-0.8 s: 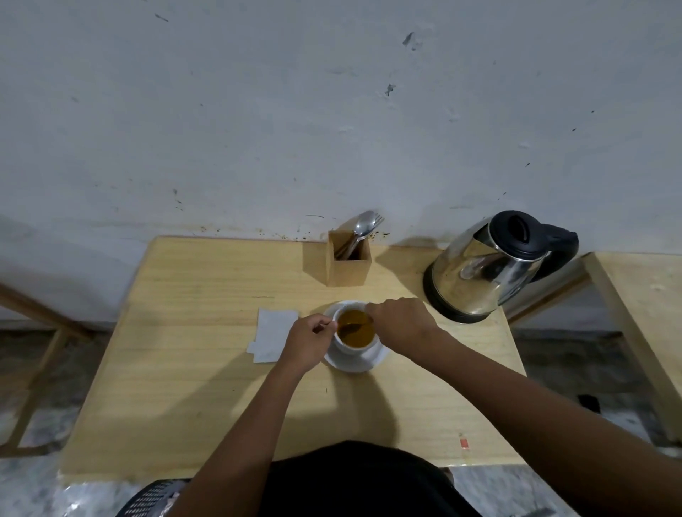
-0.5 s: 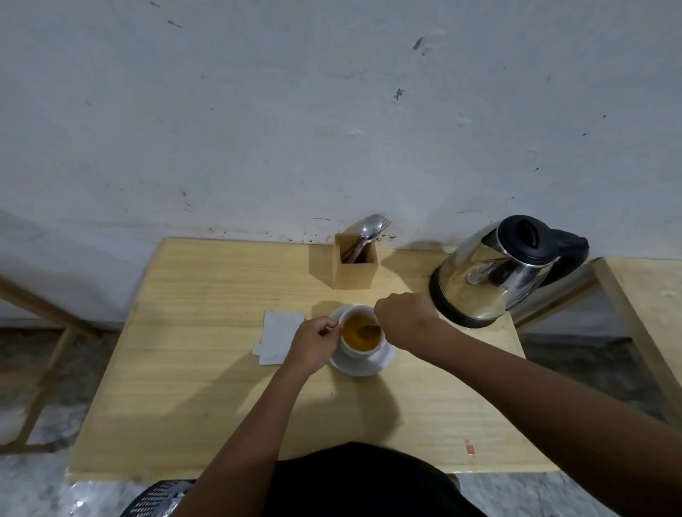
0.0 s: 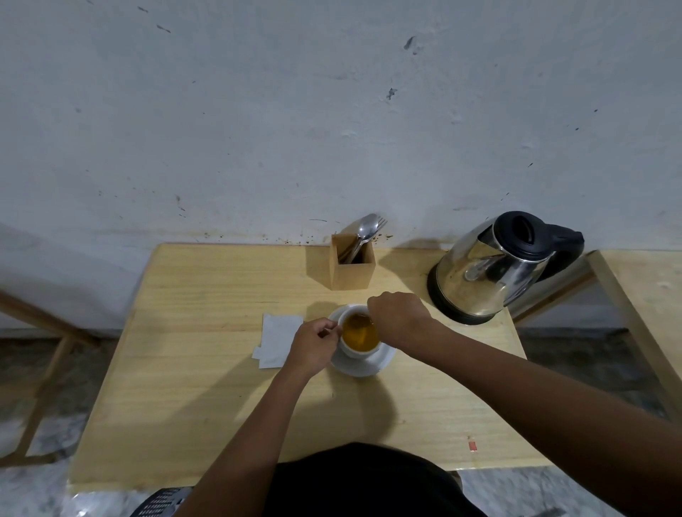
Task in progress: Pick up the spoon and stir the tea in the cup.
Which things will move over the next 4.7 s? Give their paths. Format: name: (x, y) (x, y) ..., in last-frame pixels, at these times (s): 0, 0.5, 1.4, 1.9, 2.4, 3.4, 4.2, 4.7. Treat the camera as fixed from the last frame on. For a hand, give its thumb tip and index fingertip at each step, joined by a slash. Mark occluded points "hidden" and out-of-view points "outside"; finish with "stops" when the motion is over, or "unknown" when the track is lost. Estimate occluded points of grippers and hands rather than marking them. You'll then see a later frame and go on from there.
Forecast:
metal spoon: (370, 321) (362, 327) (370, 334) (377, 329) (389, 334) (388, 337) (415, 339) (407, 337)
right hand: (379, 315)/(377, 310) (372, 323)/(374, 313) (375, 322)/(378, 314) (391, 319)/(390, 313) (408, 355)/(401, 342) (399, 355)/(397, 348) (424, 354)/(415, 357) (419, 352)/(415, 363)

